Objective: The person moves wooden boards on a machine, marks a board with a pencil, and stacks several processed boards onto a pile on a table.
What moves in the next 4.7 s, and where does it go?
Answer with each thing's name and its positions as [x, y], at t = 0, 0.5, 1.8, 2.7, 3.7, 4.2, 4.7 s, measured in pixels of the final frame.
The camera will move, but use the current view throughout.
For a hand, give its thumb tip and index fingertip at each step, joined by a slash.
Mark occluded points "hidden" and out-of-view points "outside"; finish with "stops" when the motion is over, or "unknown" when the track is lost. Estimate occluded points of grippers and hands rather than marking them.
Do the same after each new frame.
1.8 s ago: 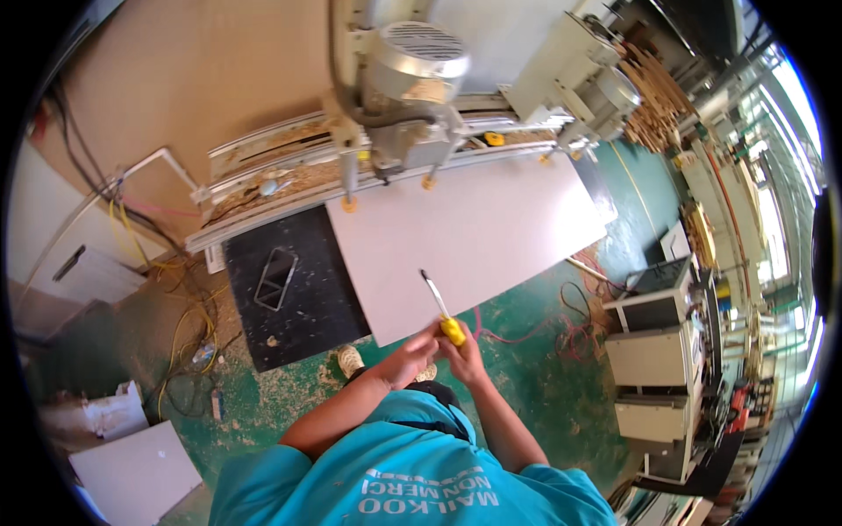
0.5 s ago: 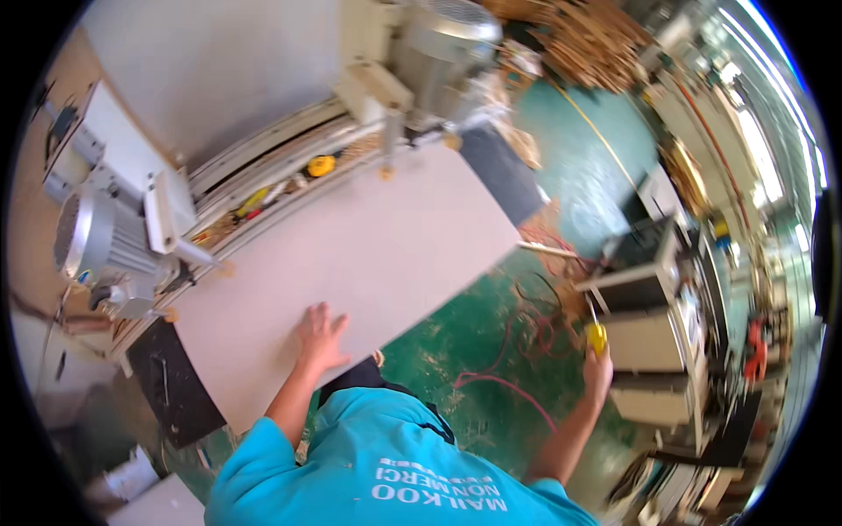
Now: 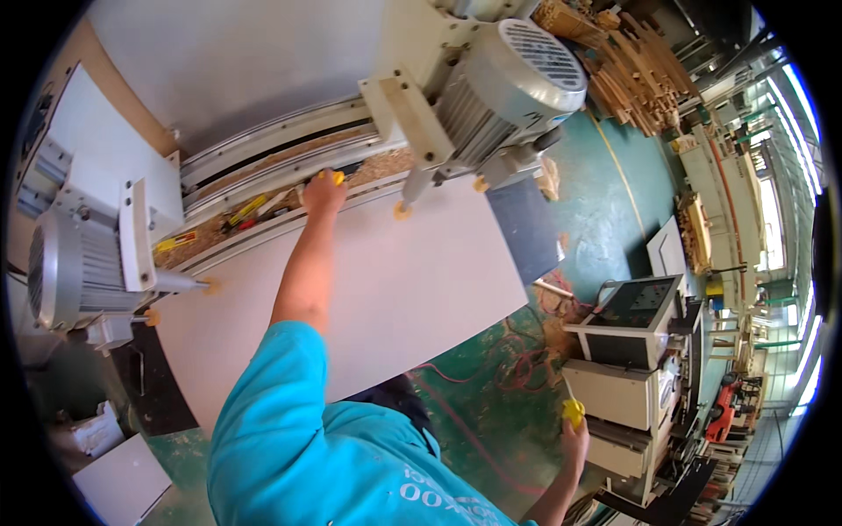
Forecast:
yellow air blow gun: [572, 412] [454, 329] [403, 300] [403, 300] [496, 399] [590, 426] [532, 433]
yellow tape measure: [334, 179] [320, 235] [314, 236] [278, 200] [289, 197] stops
left hand: [342, 185]/[328, 171] [336, 250]/[307, 221] [153, 337]/[154, 333] [193, 380]/[193, 376] [229, 372]/[224, 367] [298, 406]/[283, 378] [346, 392]/[342, 364]
right hand: [561, 420]/[566, 414] [461, 341]/[460, 334] [308, 244]/[313, 235] [282, 188]/[282, 170] [492, 427]/[509, 409] [570, 414]/[570, 416] [519, 431]/[525, 429]

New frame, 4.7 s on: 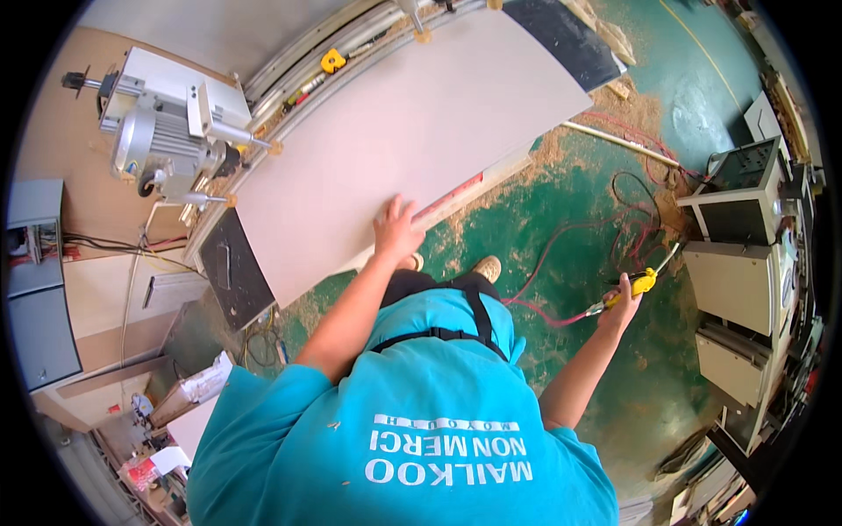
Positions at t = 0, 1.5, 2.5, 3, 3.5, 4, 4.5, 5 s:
white board with two drilled holes: [395, 138] [395, 138] [395, 138] [394, 157] [406, 179] [403, 160] [352, 104] [330, 115]
yellow air blow gun: [642, 283] [640, 356] [520, 239] [424, 265] [664, 197] [596, 245] [634, 70] [383, 226]
left hand: [420, 233]/[411, 201] [482, 76]/[493, 33] [278, 323]/[279, 328] [298, 284]/[307, 285] [322, 317]/[314, 320] [391, 263]/[400, 234] [223, 180]/[232, 170] [241, 142]/[247, 136]
right hand: [624, 275]/[633, 275] [634, 363]/[638, 348] [517, 247]/[524, 235] [405, 293]/[420, 268] [631, 206]/[646, 200] [610, 257]/[603, 235] [648, 108]/[644, 111] [388, 231]/[392, 232]

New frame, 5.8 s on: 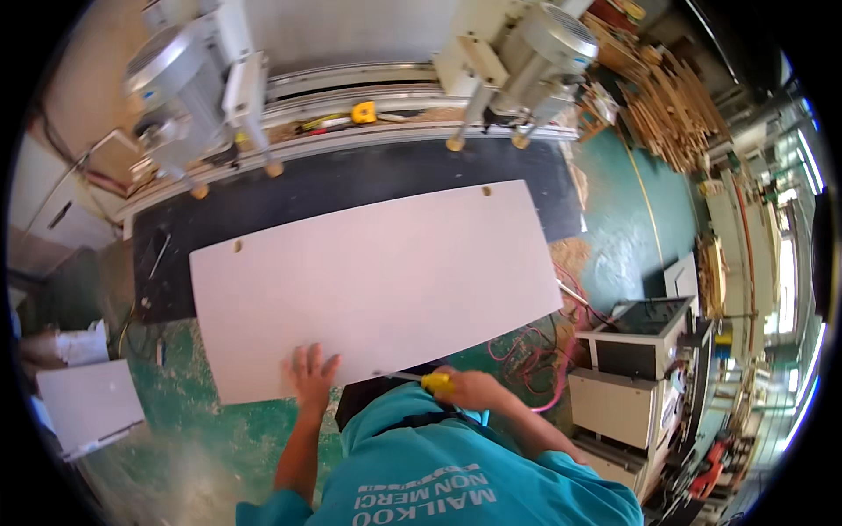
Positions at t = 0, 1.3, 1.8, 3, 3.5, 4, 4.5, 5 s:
white board with two drilled holes: [375, 287] [332, 336] outside [242, 489] [156, 469] [110, 461] [94, 436] [86, 421]
yellow air blow gun: [437, 383] hidden [554, 202] stops
left hand: [326, 367]/[334, 354] [321, 430]/[315, 412] outside [294, 520]/[288, 513] [179, 481]/[173, 474] [115, 446]/[110, 436] [111, 458]/[105, 449] [105, 453]/[99, 444]
right hand: [445, 391]/[450, 374] [550, 155]/[545, 153] [502, 323]/[485, 332] [78, 351]/[85, 353] [84, 454]/[87, 450] unknown

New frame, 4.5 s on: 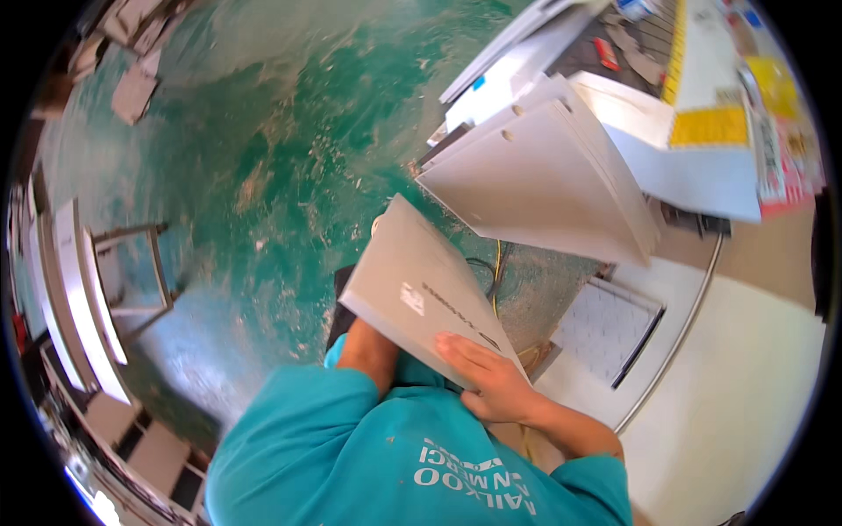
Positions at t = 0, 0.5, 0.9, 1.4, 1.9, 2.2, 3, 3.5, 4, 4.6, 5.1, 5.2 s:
white board with two drilled holes: [428, 289] [471, 252] [488, 239] [511, 209] [508, 186] stops
white board with printed logos and sticker: [47, 300] [47, 300] [47, 300] [47, 300] [47, 300] [47, 300] [47, 300] [47, 300] [47, 300] [47, 300] [61, 311] [61, 313]
left hand: [384, 225]/[409, 222] [413, 181]/[440, 174] [436, 173]/[461, 166] [490, 162]/[479, 169] [336, 305]/[333, 304] [324, 347]/[318, 343] [286, 411]/[290, 409] [262, 441]/[265, 438] [227, 460]/[229, 459] [122, 416]/[123, 413] [78, 368]/[75, 365] [77, 369]/[76, 366]
right hand: [471, 388]/[437, 348] [554, 283]/[526, 239] [583, 251]/[563, 219] [560, 217]/[557, 215] [538, 197]/[534, 187] [557, 147]/[585, 116] [273, 166]/[278, 160] [144, 383]/[144, 384] [133, 378]/[125, 368] [109, 367]/[103, 355] [92, 376]/[94, 370] [93, 375]/[97, 371]

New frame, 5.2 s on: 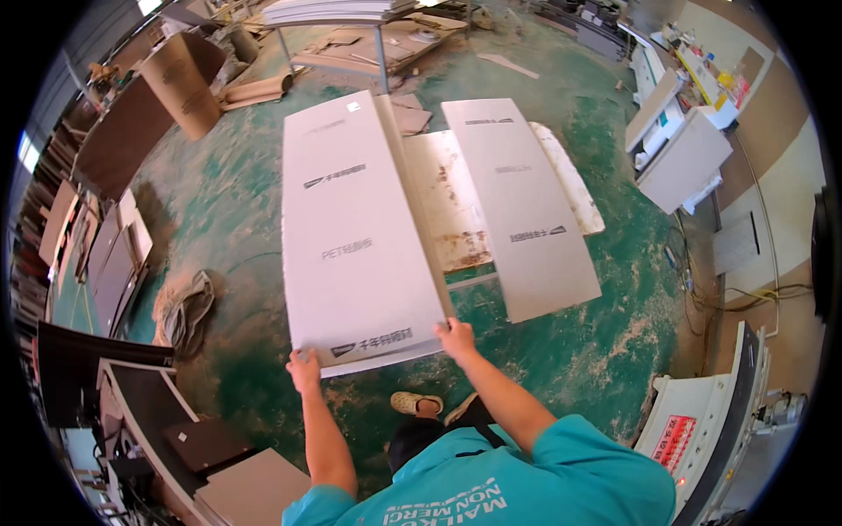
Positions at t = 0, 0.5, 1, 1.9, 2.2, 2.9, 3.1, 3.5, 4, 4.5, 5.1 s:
white board with printed logos and sticker: [353, 224] [368, 249] [433, 359] [570, 482] [600, 499] [664, 493] [662, 495] [668, 493] [681, 461] [678, 461] [679, 479]
left hand: [313, 352]/[297, 351] [338, 393]/[328, 391] [364, 383]/[374, 383] [520, 396]/[528, 395] [570, 433]/[570, 430] [672, 425]/[669, 430] [673, 441]/[668, 442] [684, 433]/[679, 432] [695, 434]/[690, 435] [696, 426]/[693, 423] [690, 455]/[687, 440]
right hand: [436, 328]/[446, 321] [464, 373]/[463, 368] [558, 471]/[546, 461] outside outside outside outside outside outside outside outside

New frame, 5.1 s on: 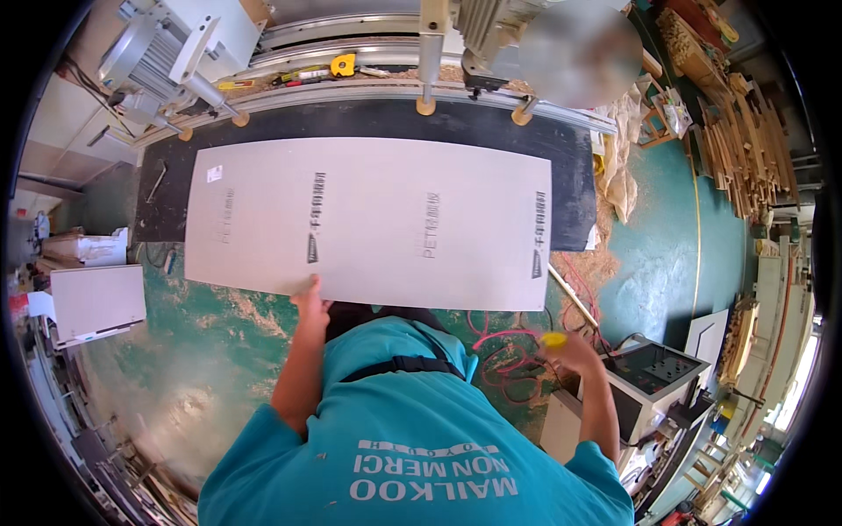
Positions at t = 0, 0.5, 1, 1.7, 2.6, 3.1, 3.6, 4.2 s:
yellow air blow gun: [554, 341] [457, 279] [289, 219] [451, 359] [318, 347] [213, 281] [229, 270] [280, 231]
white board with printed logos and sticker: [368, 221] [361, 208] [347, 205] [369, 207] stops
small gray metal strip: hidden hidden hidden hidden [572, 297] [141, 117] [364, 115] [543, 161]
left hand: [317, 274]/[301, 286] [227, 261]/[225, 279] [194, 266]/[209, 264] [305, 273]/[310, 280] [324, 360]/[316, 343] [223, 283]/[225, 283] [241, 273]/[239, 272] [292, 243]/[281, 243]
right hand: [551, 343]/[553, 340] [442, 281]/[449, 286] [281, 230]/[295, 222] [435, 367]/[448, 362] [588, 299]/[580, 291] [136, 122]/[133, 109] [174, 122]/[174, 119] [544, 168]/[544, 172]

